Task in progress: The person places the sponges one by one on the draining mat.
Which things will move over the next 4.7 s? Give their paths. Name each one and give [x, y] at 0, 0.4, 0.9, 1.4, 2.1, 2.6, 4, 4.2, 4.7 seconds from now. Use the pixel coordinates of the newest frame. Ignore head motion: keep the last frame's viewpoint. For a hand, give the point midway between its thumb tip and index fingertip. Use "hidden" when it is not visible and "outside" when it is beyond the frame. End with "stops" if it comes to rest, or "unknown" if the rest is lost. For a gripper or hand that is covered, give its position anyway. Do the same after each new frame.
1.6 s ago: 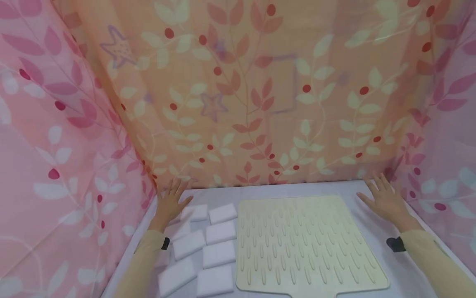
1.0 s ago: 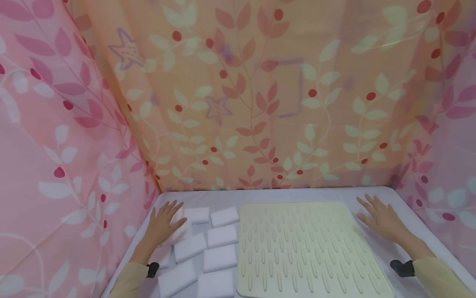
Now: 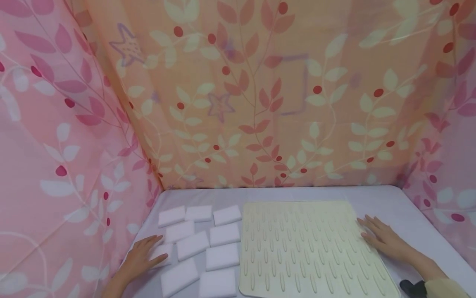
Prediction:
white rectangular sponge: [159, 255] [159, 255] [155, 256] [151, 251] [177, 230] [201, 219] [242, 210] [246, 209] [252, 208]
left hand: [162, 247] [155, 255] [150, 260] [145, 254] [171, 232] [198, 221] [238, 212] [242, 212] [249, 211]

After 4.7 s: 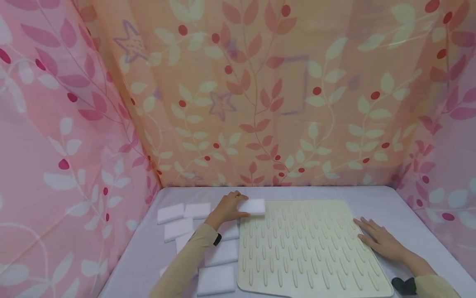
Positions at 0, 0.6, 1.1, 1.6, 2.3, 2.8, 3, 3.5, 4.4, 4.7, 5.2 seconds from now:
left hand: [248, 208] [253, 208] [253, 207] [243, 202] [216, 201] [198, 203] [192, 204] [181, 209] [169, 215] [169, 216] [165, 216]

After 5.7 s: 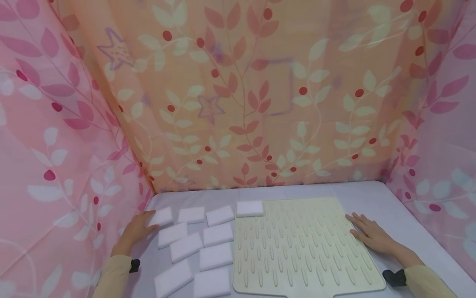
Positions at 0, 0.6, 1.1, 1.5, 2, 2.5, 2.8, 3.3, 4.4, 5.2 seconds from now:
white rectangular sponge: [160, 217] [166, 213] [174, 213] [186, 211] [196, 212] [206, 213] [212, 214] [224, 216] [248, 223] [250, 223]
left hand: [154, 221] [160, 217] [169, 215] [180, 213] [192, 214] [201, 216] [208, 217] [221, 219] [245, 225] [249, 225]

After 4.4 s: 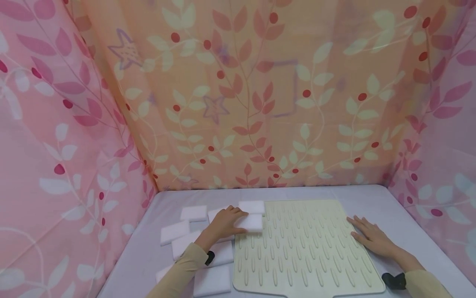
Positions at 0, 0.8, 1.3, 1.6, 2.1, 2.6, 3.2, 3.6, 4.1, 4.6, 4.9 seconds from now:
left hand: [247, 225] [251, 225] [248, 225] [242, 227] [231, 234] [214, 237] [189, 236] [176, 235] [168, 237] [165, 237] [162, 236]

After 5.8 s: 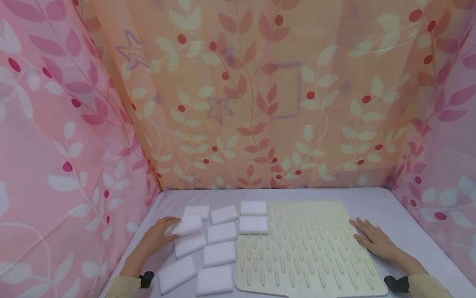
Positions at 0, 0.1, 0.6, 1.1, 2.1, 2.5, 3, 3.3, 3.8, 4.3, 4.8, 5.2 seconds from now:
white rectangular sponge: [187, 226] [190, 226] [203, 228] [215, 230] [238, 238] [246, 241] [252, 244] stops
left hand: [177, 230] [180, 230] [194, 232] [206, 234] [229, 241] [237, 245] [243, 247] [245, 247] [246, 247] [242, 244] [227, 233] [212, 225]

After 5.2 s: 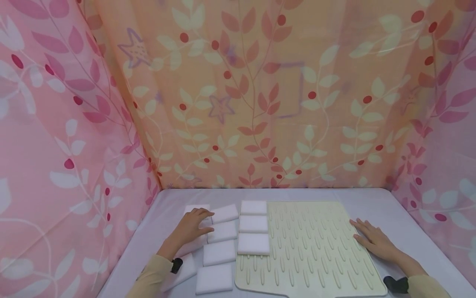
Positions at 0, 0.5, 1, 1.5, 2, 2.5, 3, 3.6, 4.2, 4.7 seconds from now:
white rectangular sponge: [196, 209] [196, 209] [196, 209] [196, 209] [198, 210] [195, 209] [195, 212] [195, 214] [198, 218] [205, 221]
left hand: [212, 224] [200, 216] [195, 214] [192, 213] [192, 213] [190, 212] [190, 216] [189, 218] [194, 221] [199, 225]

